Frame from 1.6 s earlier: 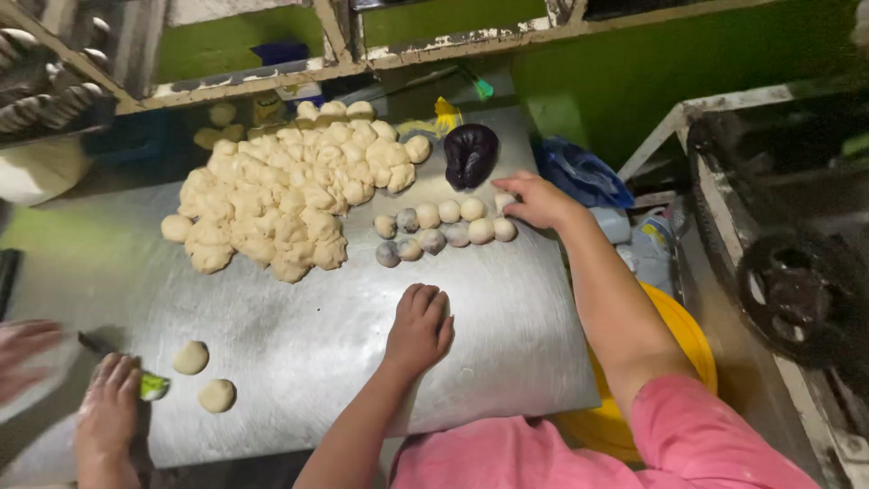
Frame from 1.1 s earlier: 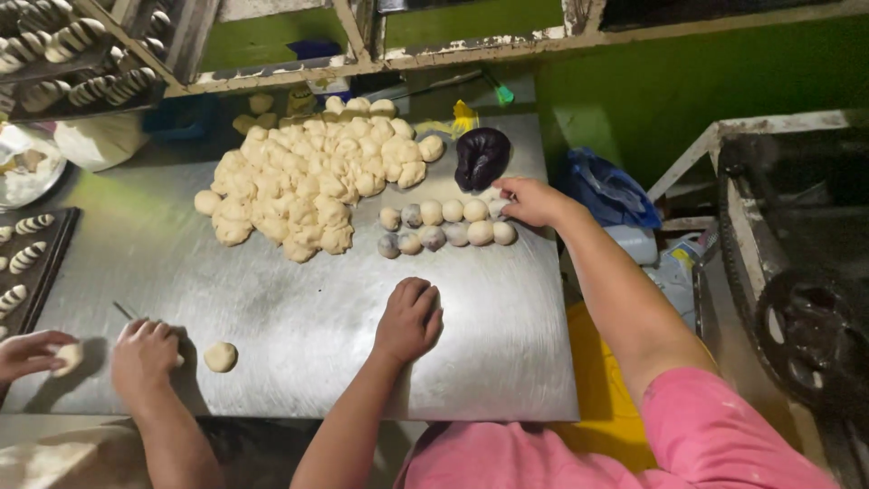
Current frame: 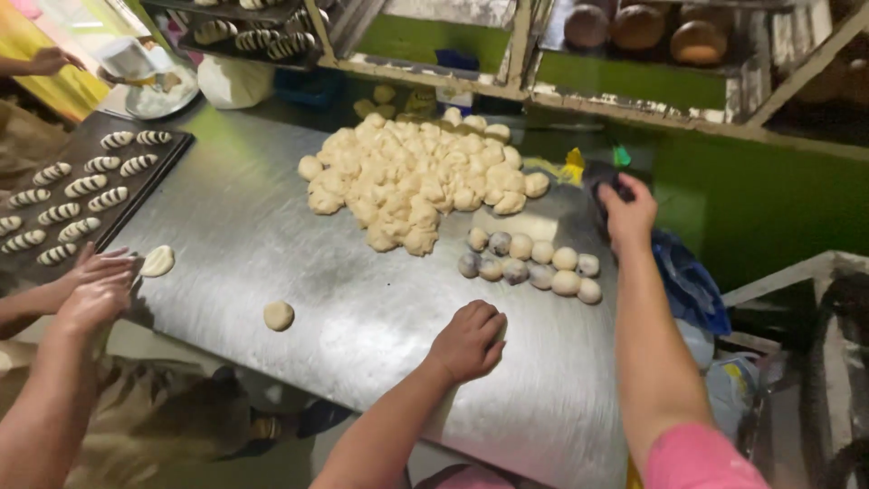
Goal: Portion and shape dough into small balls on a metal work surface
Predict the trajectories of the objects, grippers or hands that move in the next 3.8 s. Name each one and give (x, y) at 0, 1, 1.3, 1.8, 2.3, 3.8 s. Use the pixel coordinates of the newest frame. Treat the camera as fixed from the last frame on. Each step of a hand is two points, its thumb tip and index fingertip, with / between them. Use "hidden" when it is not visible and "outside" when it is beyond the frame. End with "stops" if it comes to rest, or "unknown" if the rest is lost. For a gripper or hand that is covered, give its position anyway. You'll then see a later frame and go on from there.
dark purple filling log: (607, 187) (510, 344) (471, 405) (481, 423) (486, 372) (460, 406)
left hand: (505, 342)/(505, 319) (466, 389)/(477, 356) (455, 430)/(467, 382) (460, 474)/(477, 450) (492, 445)/(489, 355) (419, 453)/(420, 392)
right hand: (599, 187)/(618, 174) (469, 372)/(491, 347) (452, 415)/(478, 392) (461, 471)/(482, 434) (484, 354)/(500, 320) (428, 447)/(460, 404)

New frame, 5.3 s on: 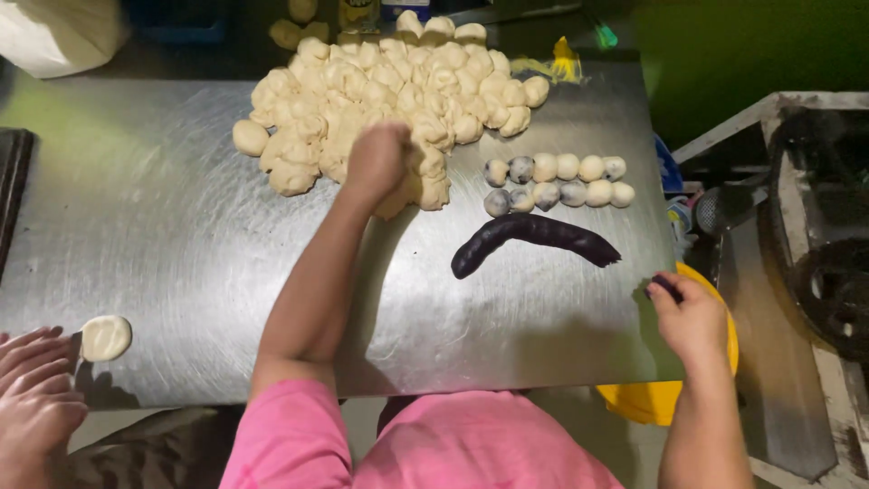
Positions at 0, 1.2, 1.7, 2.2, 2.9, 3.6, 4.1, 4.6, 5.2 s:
small purple filling piece: (664, 287) (600, 328) (614, 330) (620, 305) (632, 311) (629, 303) stops
left hand: (406, 147)/(406, 162) (423, 164)/(402, 161) (261, 145)/(251, 144) (461, 316)/(459, 312) (416, 324)/(403, 340) (424, 278)/(409, 281) (429, 311)/(419, 310) (428, 287)/(419, 296) (434, 288)/(425, 289)
right hand: (653, 288)/(659, 277) (599, 332)/(595, 322) (611, 336)/(611, 317) (614, 309)/(618, 293) (626, 314)/(630, 301) (625, 302)/(633, 288) (620, 307)/(624, 291) stops

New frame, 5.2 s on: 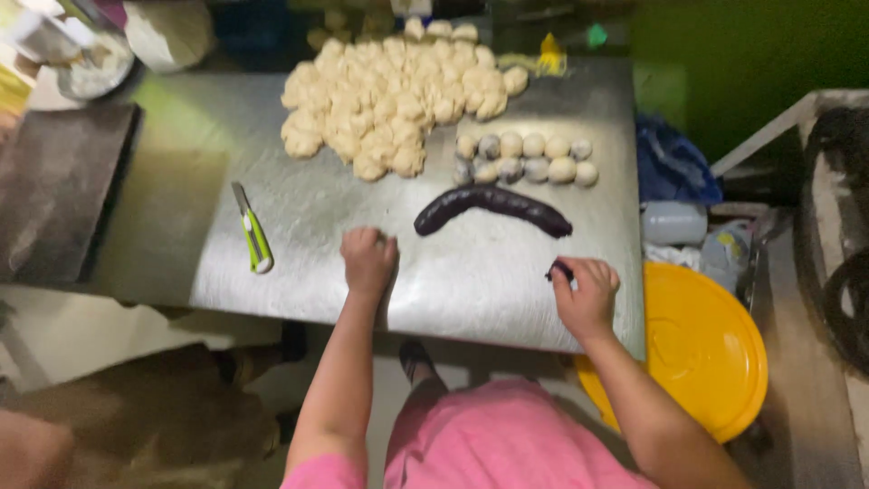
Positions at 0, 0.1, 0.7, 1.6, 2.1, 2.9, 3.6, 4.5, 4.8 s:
smooth pale dough ball: hidden hidden (441, 210) (568, 121) stops
small purple filling piece: (559, 270) (560, 274) (568, 262) (604, 269) (511, 237) hidden hidden hidden hidden
pale dough piece: hidden hidden hidden (534, 87) (520, 234) (468, 282) (484, 299) (387, 260) (357, 249)
small purple filling piece: hidden hidden hidden hidden hidden hidden hidden (580, 228) (590, 169)
left hand: (391, 245)/(381, 244) (398, 238)/(389, 238) (451, 214)/(452, 192) (529, 93)/(533, 89) (505, 252)/(515, 217) (458, 291)/(461, 261) (485, 304)/(479, 295) (510, 87)/(502, 86) (587, 147)/(611, 128)
right hand: (555, 273)/(559, 264) (556, 274)/(559, 265) (563, 260)/(571, 252) (602, 270)/(616, 249) (518, 241)/(521, 223) (472, 296)/(481, 275) (540, 252)/(560, 224) (568, 230)/(585, 219) (588, 168)/(633, 125)

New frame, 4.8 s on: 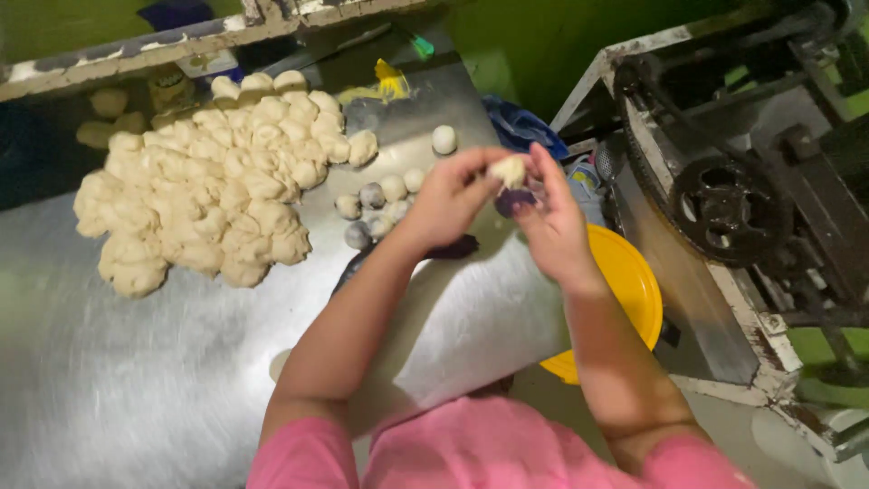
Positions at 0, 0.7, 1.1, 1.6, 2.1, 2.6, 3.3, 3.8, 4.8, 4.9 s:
dark purple filling log: (441, 249) (441, 249) (441, 249) (441, 249) (394, 246) stops
pale dough piece: (508, 170) (448, 336) (433, 330) (428, 326) (297, 324) (295, 326) stops
small purple filling piece: hidden hidden hidden hidden hidden (480, 208) (453, 302) (427, 403) (432, 363) (440, 360)
pale dough piece: (361, 147) (361, 147) (361, 147) (361, 147) (361, 147) (390, 199) (441, 289) (411, 381) (428, 356) (438, 350)
left hand: (504, 181)/(520, 157) (454, 354)/(443, 327) (424, 346)/(411, 322) (424, 332)/(410, 312) (328, 327)/(313, 325) (381, 138)/(377, 136) (462, 316)/(456, 295) (424, 424)/(405, 392) (426, 357)/(426, 341) (435, 369)/(431, 334)
right hand: (514, 202)/(536, 147) (460, 344)/(451, 335) (456, 329)/(450, 310) (440, 351)/(431, 330) (470, 242)/(469, 228) (479, 213)/(489, 172) (454, 352)/(441, 311) (484, 294)/(486, 230) (467, 386)/(431, 350) (463, 386)/(437, 344)

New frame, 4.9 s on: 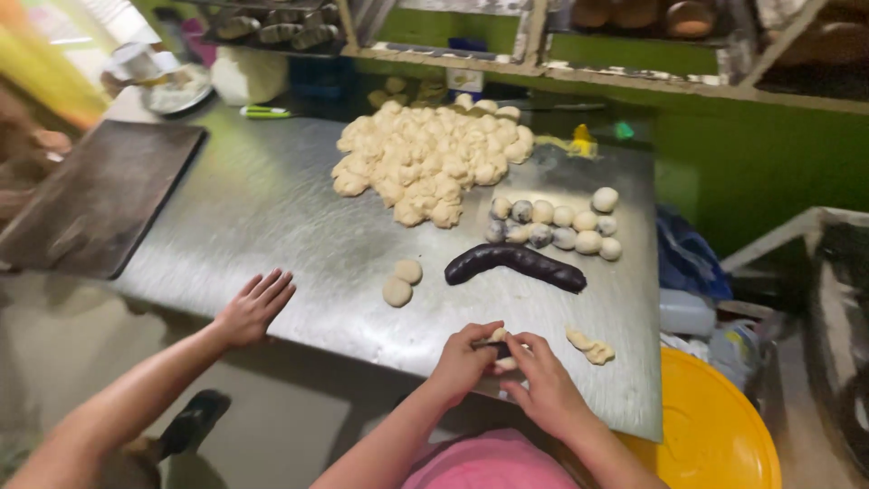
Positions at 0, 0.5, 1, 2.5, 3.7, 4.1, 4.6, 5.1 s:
pale dough piece: (501, 349) (502, 337) (507, 335) (363, 272) stops
pale dough piece: (591, 346) (591, 346) (591, 346) (509, 318) (509, 326) (505, 341) (523, 341) (524, 336)
left hand: (492, 352)/(505, 327) (501, 345)/(501, 341) (492, 329)/(489, 332) (502, 319)/(511, 297) (500, 322)/(504, 305) (494, 340)/(499, 323) (516, 345)/(515, 343) (519, 340)/(519, 335)
right hand: (505, 384)/(506, 335) (504, 342)/(507, 342) (509, 345)/(509, 332) (550, 291)/(564, 266) (512, 322)/(514, 309) (515, 343)/(519, 335) (526, 345)/(527, 346) (533, 341)/(536, 340)

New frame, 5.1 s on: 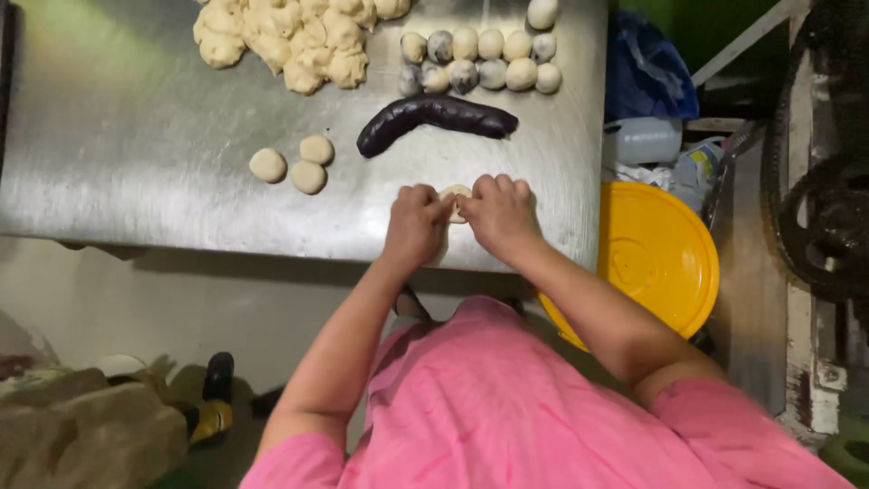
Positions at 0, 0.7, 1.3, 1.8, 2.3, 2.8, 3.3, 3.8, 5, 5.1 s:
pale dough piece: (456, 204) (284, 131) (285, 136) stops
small purple filling piece: hidden hidden (535, 75) (462, 145) hidden hidden hidden hidden hidden hidden
pale dough piece: hidden hidden outside (464, 143) (429, 205) (415, 198) (347, 126) hidden (263, 111) (263, 111)
small purple filling piece: hidden hidden hidden hidden hidden hidden hidden (561, 111) (440, 195) hidden
pale dough piece: hidden hidden hidden hidden hidden hidden hidden outside (449, 189) (439, 199)
left hand: (451, 209)/(451, 203) (316, 144)/(296, 141) outside (456, 144)/(455, 125) (432, 209)/(429, 205) (412, 199)/(410, 174) (349, 157)/(336, 131) outside (443, 210)/(443, 183) (435, 204)/(437, 194)
right hand: (464, 207)/(467, 206) (488, 141)/(492, 102) (529, 75)/(567, 32) (475, 193)/(472, 119) (442, 214)/(442, 205) (434, 224)/(434, 200) (488, 119)/(487, 90) (529, 127)/(538, 111) (452, 197)/(451, 179) (440, 195)/(441, 193)

